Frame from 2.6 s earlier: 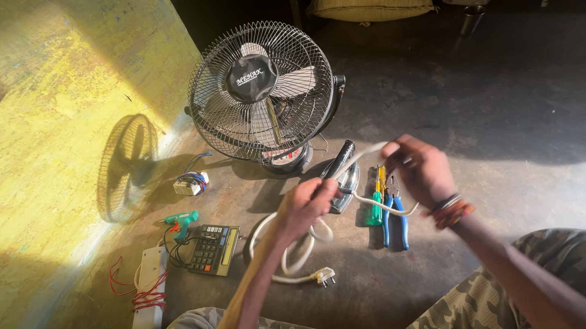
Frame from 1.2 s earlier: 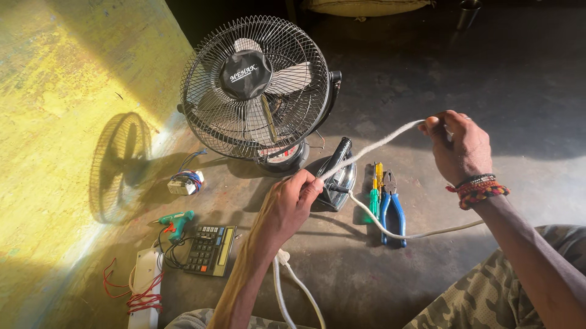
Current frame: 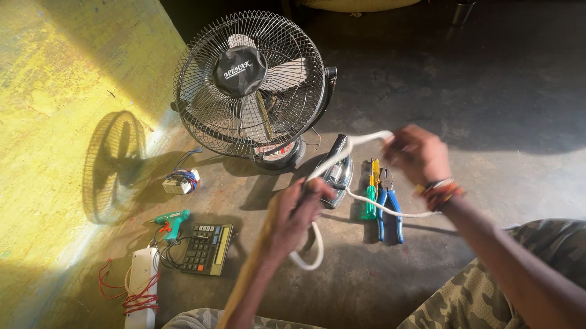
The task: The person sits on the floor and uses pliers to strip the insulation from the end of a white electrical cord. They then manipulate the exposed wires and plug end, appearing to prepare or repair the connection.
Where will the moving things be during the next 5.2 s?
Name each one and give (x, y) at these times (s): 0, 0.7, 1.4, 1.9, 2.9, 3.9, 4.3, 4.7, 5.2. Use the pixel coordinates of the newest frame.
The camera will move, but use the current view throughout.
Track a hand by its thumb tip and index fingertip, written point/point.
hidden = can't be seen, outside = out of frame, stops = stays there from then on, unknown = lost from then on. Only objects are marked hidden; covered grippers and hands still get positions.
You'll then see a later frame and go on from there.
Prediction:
white power cord with plug: (339, 157) (390, 243) (383, 254) (375, 298) (363, 316) (361, 320) (363, 319) (361, 322) (363, 317)
left hand: (319, 186)/(329, 200) (363, 240)/(364, 244) (272, 188)/(290, 186) (345, 238)/(340, 221) (308, 188)/(307, 180) (315, 201)/(305, 188) (315, 200)/(307, 189) (316, 202)/(303, 186) (322, 202)/(307, 179)
right hand: (385, 146)/(388, 141) (336, 192)/(347, 219) (349, 236)/(339, 235) (340, 188)/(330, 187) (326, 222)/(314, 217) (367, 195)/(372, 188) (372, 187)/(376, 174) (372, 195)/(384, 183) (380, 189)/(393, 198)

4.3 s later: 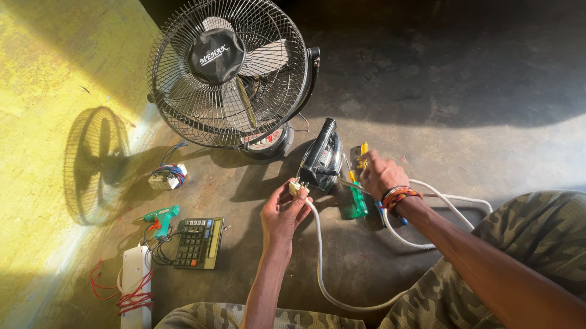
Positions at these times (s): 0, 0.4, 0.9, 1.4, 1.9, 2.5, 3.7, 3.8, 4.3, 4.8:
white power cord with plug: (357, 309) (356, 312) (357, 307) (365, 294) (364, 265) (370, 265) (353, 258) (353, 258) (345, 261) (350, 258)
blue-handled pliers: (382, 196) (382, 188) (382, 189) (404, 118) (368, 182) (354, 215) (339, 209) (339, 209) (338, 216) (336, 211)
left hand: (303, 192)/(295, 181) (304, 195)/(290, 178) (310, 194)/(294, 171) (306, 193)/(292, 170) (289, 187)/(279, 170) (289, 184)/(280, 166) (287, 179)/(283, 164) (286, 176)/(284, 164) (285, 178)/(289, 182) (284, 178)/(288, 181)
right hand: (362, 175)/(365, 161) (363, 182)/(374, 170) (370, 176)/(384, 184) (394, 113)/(401, 113) (346, 174)/(359, 175) (336, 224)/(328, 213) (336, 220)/(328, 225) (332, 227)/(321, 222) (330, 229)/(321, 232) (335, 222)/(328, 215)

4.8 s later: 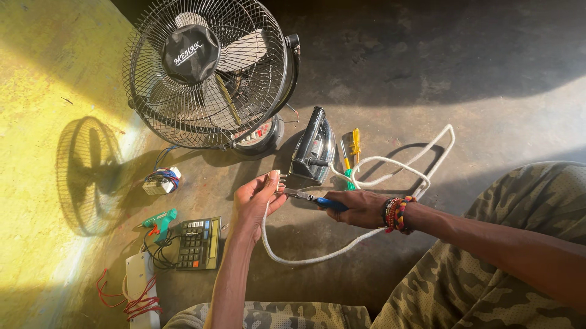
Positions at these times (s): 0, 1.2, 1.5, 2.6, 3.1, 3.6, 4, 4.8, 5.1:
blue-handled pliers: (324, 203) (325, 188) (324, 190) (334, 205) (323, 195) (325, 194) (328, 207) (327, 210) (329, 214)
right hand: (330, 214)/(323, 207) (345, 197)/(334, 175) (342, 195)/(331, 176) (333, 216)/(329, 217) (330, 205)/(329, 193) (332, 203)/(330, 189) (326, 217)/(328, 225) (327, 221)/(324, 224) (329, 224)/(326, 226)

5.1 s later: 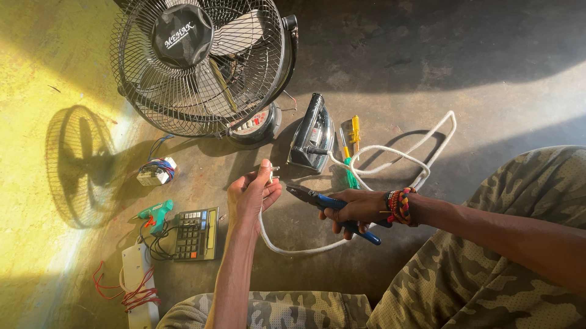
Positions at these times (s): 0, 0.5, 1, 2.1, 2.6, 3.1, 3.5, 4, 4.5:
white power cord with plug: (339, 243) (344, 244) (347, 245) (349, 245) (349, 245) (350, 246) (350, 247) (351, 242) (351, 239)
blue-handled pliers: (328, 204) (327, 192) (327, 190) (329, 189) (329, 189) (326, 186) stops
left hand: (266, 162)/(269, 174) (275, 161)/(275, 169) (271, 160)/(275, 173) (267, 158)/(275, 173) (267, 159)/(276, 170) (270, 164)/(271, 154) (276, 166)/(269, 149) (277, 171)/(272, 150) (276, 171)/(275, 151)
right hand: (327, 214)/(325, 216) (326, 202)/(323, 204) (329, 206)/(323, 202) (326, 199)/(327, 201) (325, 198)/(327, 199) (325, 198)/(327, 197) (323, 199)/(323, 198) (327, 198)/(329, 189) (327, 197)/(331, 188)

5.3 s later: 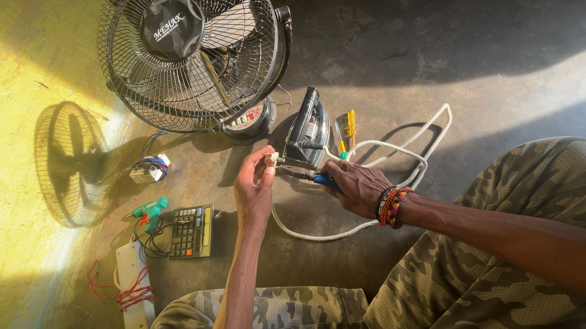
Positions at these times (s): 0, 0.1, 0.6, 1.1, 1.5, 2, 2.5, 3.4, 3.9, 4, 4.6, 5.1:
white power cord with plug: (348, 233) (348, 233) (349, 234) (349, 237) (346, 236) (349, 235) (349, 237) (358, 247) (369, 257) (363, 246) (378, 262) (367, 248)
left hand: (272, 167)/(270, 149) (272, 167)/(270, 149) (273, 168)/(271, 149) (271, 167)/(267, 147) (268, 167)/(266, 147) (268, 169)/(267, 148) (274, 167)/(270, 147) (281, 171)/(269, 160) (283, 163)/(270, 162) (284, 167)/(271, 161) (283, 162)/(278, 165) (282, 161)/(272, 160)
right hand: (325, 187)/(328, 174) (325, 187)/(328, 173) (328, 188)/(331, 179) (336, 180)/(330, 165) (319, 198)/(318, 209) (324, 189)/(327, 180) (324, 185)/(327, 174) (323, 198)/(323, 197) (322, 192)/(328, 190) (322, 193)/(326, 188) (322, 190)/(328, 183) (321, 191)/(326, 188)

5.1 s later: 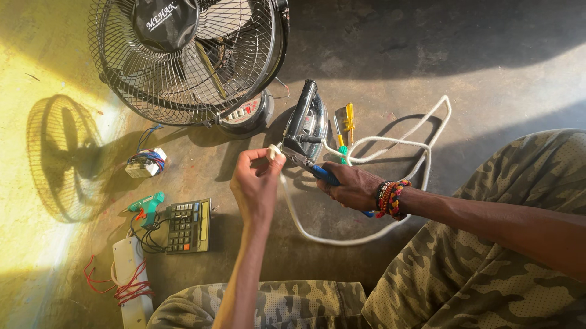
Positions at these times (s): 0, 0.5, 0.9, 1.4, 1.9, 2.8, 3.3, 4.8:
white power cord with plug: (363, 240) (357, 228) (354, 225) (357, 228) (359, 228) (362, 231) (364, 236) (378, 252)

